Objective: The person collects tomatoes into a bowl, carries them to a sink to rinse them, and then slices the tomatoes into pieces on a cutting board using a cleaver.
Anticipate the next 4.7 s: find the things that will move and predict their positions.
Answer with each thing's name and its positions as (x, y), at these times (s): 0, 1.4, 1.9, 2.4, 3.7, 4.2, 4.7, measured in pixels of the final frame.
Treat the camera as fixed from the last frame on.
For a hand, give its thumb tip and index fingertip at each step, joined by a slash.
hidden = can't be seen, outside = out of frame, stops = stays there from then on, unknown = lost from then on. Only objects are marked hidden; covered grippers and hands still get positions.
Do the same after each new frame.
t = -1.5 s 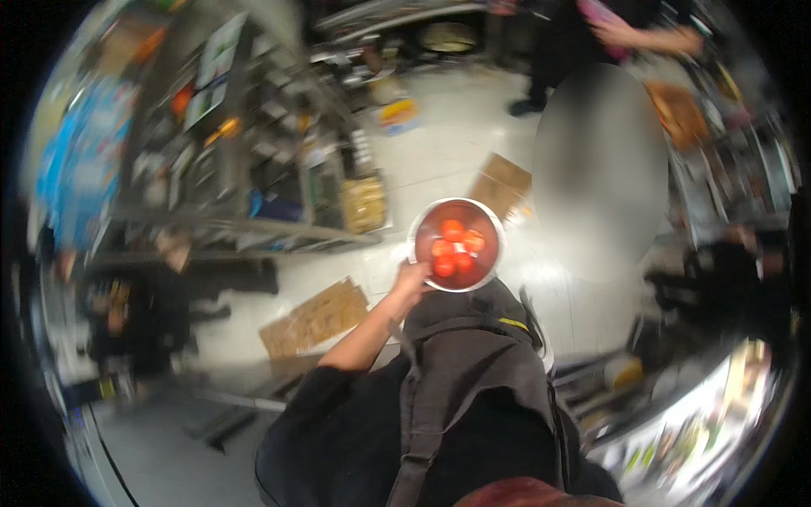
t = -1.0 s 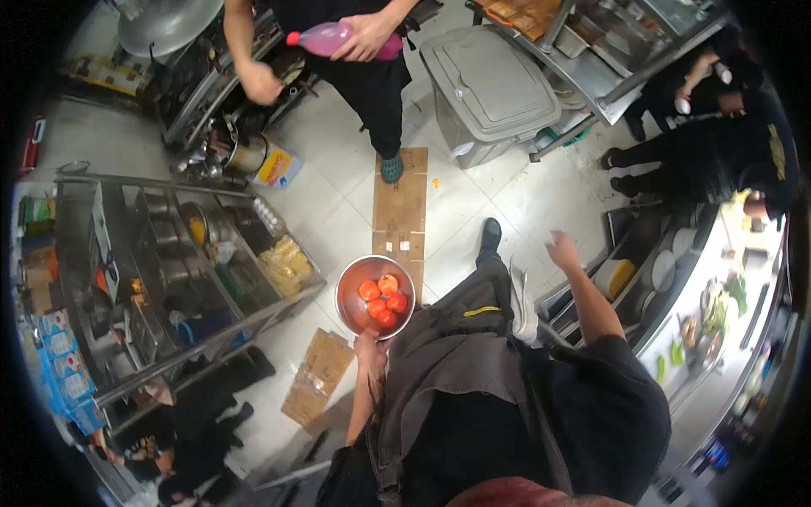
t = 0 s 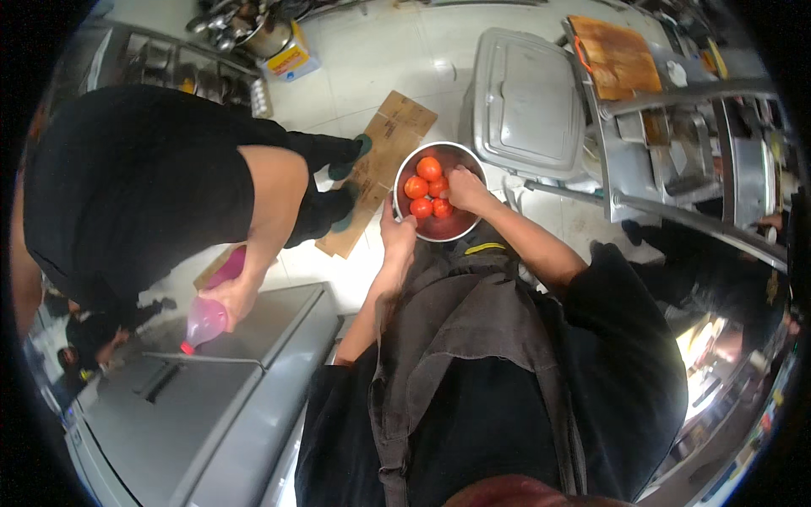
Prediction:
steel bowl of tomatoes: (440, 190) (410, 219) (411, 213) (454, 140) (493, 154) (510, 155) (488, 88)
gray trash bin lid: (532, 104) (593, 105) (587, 109) (589, 114) (596, 108) (587, 91) (587, 91)
left hand: (412, 220)/(396, 194) (424, 254)/(414, 245) (426, 247)/(409, 240) (456, 177)/(453, 167) (479, 179)/(473, 165) (486, 175)/(476, 162) (481, 114)/(473, 105)
right hand: (443, 195)/(448, 180) (595, 88)/(607, 89) (604, 98)/(609, 93) (594, 89)/(598, 74) (606, 93)/(606, 82) (516, 119)/(523, 107) (539, 112)/(541, 100)

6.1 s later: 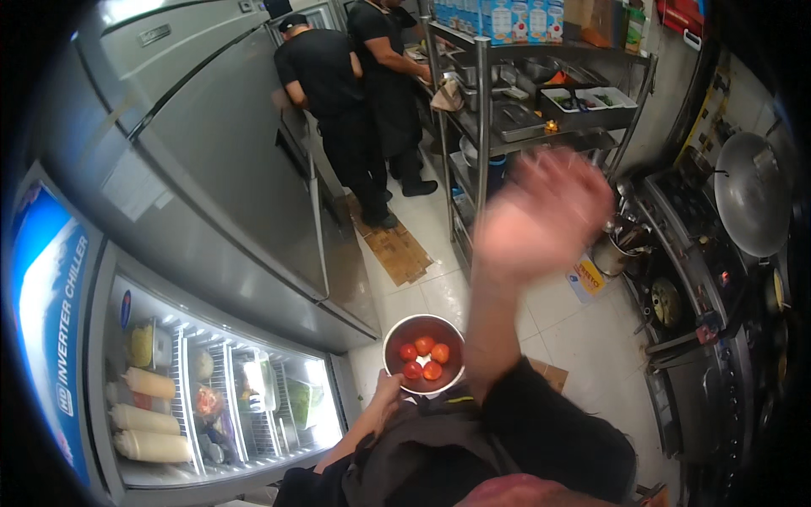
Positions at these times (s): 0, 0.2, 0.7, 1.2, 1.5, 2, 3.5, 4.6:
steel bowl of tomatoes: (424, 355) (424, 331) (449, 309) (493, 320) (500, 356) (522, 411) outside outside
left hand: (405, 380)/(397, 368) (408, 359)/(405, 345) (431, 342)/(419, 333) (465, 335)/(466, 324) (473, 364)/(479, 355) (482, 416)/(481, 398) outside outside
right hand: (556, 213)/(572, 185) (348, 247)/(336, 220) (457, 328)/(450, 322) (489, 343)/(490, 336) (499, 374)/(503, 372) (566, 413)/(566, 407) outside (341, 505)/(338, 492)

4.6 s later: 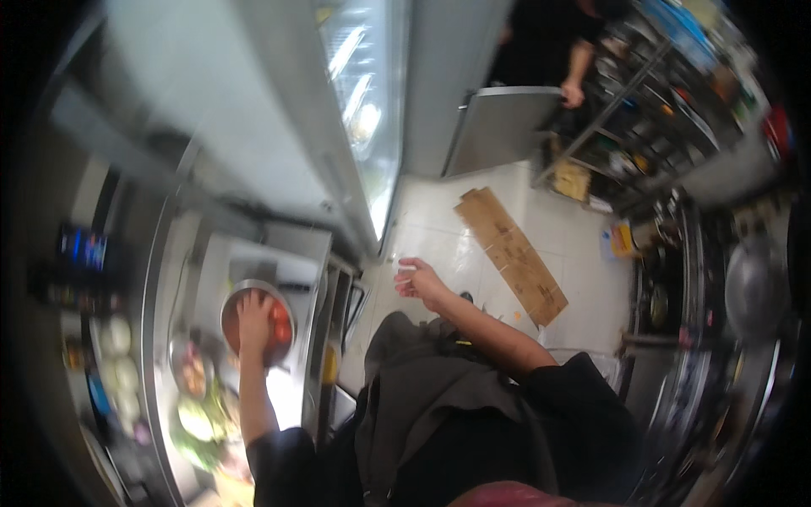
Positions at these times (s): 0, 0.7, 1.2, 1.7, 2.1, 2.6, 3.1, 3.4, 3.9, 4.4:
red tomato: hidden (231, 296) (524, 278) (562, 295) (572, 301) (453, 270) hidden hidden hidden hidden
pair of red tomatoes: hidden hidden hidden hidden hidden hidden hidden (217, 304) (518, 297) (568, 296)
left hand: (269, 317)/(270, 295) (250, 288)/(228, 288) (518, 260)/(518, 262) (560, 275)/(565, 286) (572, 281)/(566, 285) (464, 259)/(457, 262) (243, 304)/(237, 305) (226, 297)/(212, 288) (531, 266)/(534, 271) (573, 300)/(567, 287)
right hand: (403, 274)/(401, 261) (473, 273)/(470, 263) (530, 283)/(533, 271) (573, 300)/(576, 298) (579, 308)/(581, 307) (593, 384)/(595, 385) (559, 290)/(563, 279) (538, 293)/(541, 283) (531, 286)/(534, 276) (573, 308)/(569, 309)

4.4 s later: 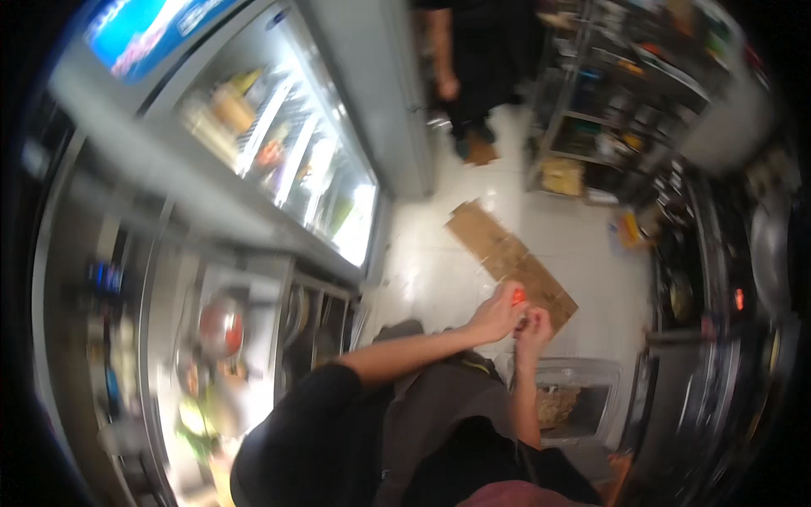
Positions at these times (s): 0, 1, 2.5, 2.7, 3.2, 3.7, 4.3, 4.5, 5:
steel bowl of tomatoes: (222, 330) (222, 330) (222, 330) (232, 329) (213, 331) (201, 329) stops
cleaver with black handle: (253, 294) (253, 294) (253, 294) (254, 291) (246, 287) (279, 272) (265, 286) (255, 292) (253, 298)
red tomato: hidden hidden hidden hidden (219, 316) (245, 299) (257, 304) stops
pair of red tomatoes: (517, 299) (248, 308) hidden hidden hidden hidden hidden hidden hidden
left hand: (522, 303)/(518, 289) (256, 317)/(248, 303) (237, 327)/(232, 312) (247, 335)/(249, 320) (222, 322)/(216, 315) (253, 302)/(241, 292) (263, 307)/(253, 306) stops
right hand: (531, 313)/(527, 314) (324, 272)/(316, 262) (243, 294)/(237, 281) (271, 306)/(266, 295) (264, 299)/(255, 285) (299, 286)/(297, 278) (288, 288)/(275, 278) (285, 291)/(257, 282) (282, 296)/(253, 291)

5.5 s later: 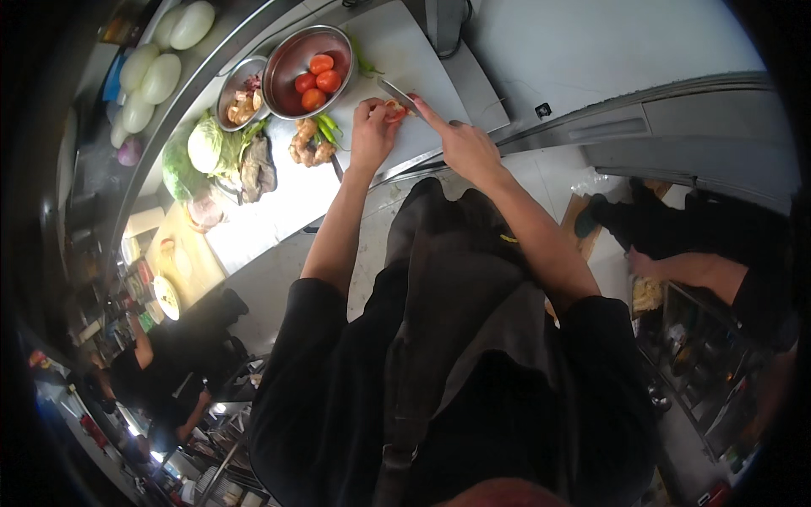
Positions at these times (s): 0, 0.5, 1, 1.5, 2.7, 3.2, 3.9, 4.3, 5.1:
cleaver with black handle: (404, 101) (405, 109) (405, 110) (401, 112) (462, 91) (401, 126) (379, 122) (380, 126) (437, 103)
red tomato: (397, 112) (394, 116) (394, 118) (385, 116) (382, 106) (376, 123) (390, 117) (389, 116) (396, 107)
left hand: (396, 122)/(391, 113) (392, 122)/(394, 112) (401, 128)/(395, 120) (382, 126)/(382, 118) (388, 116)/(373, 99) (373, 130)/(363, 119) (375, 131)/(368, 123) (377, 133)/(371, 130) (410, 122)/(377, 97)
right hand: (452, 141)/(420, 102) (462, 149)/(423, 111) (451, 145)/(416, 106) (447, 148)/(412, 109) (476, 138)/(479, 97) (441, 153)/(418, 118) (435, 154)/(393, 122) (437, 157)/(396, 123) (451, 136)/(454, 101)

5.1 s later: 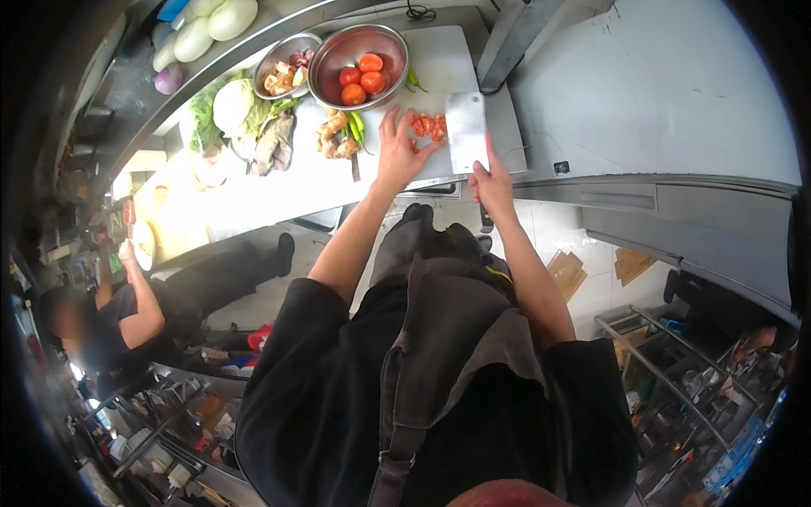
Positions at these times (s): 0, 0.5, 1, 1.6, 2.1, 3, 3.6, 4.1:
cleaver with black handle: (466, 134) (447, 142) (435, 96) (483, 129) (485, 133) (439, 130) (435, 127) (422, 125)
red tomato: (428, 127) (448, 135) (379, 65) hidden hidden (362, 68) stops
red tomato: (370, 63) (370, 63) hidden hidden (383, 73) (426, 133) (409, 132) (411, 134)
left hand: (437, 144)/(415, 111) (457, 136)/(455, 122) (387, 68)/(375, 48) (383, 77)/(373, 61) (387, 81)/(377, 62) (431, 139)/(426, 124) (415, 142)/(407, 125) (419, 142)/(411, 123)
right hand: (471, 168)/(482, 137) (452, 180)/(462, 150) (439, 138)/(456, 97) (485, 169)/(504, 134) (488, 171)/(505, 135) (474, 184)/(456, 137) (458, 166)/(449, 126) (454, 173)/(434, 131)

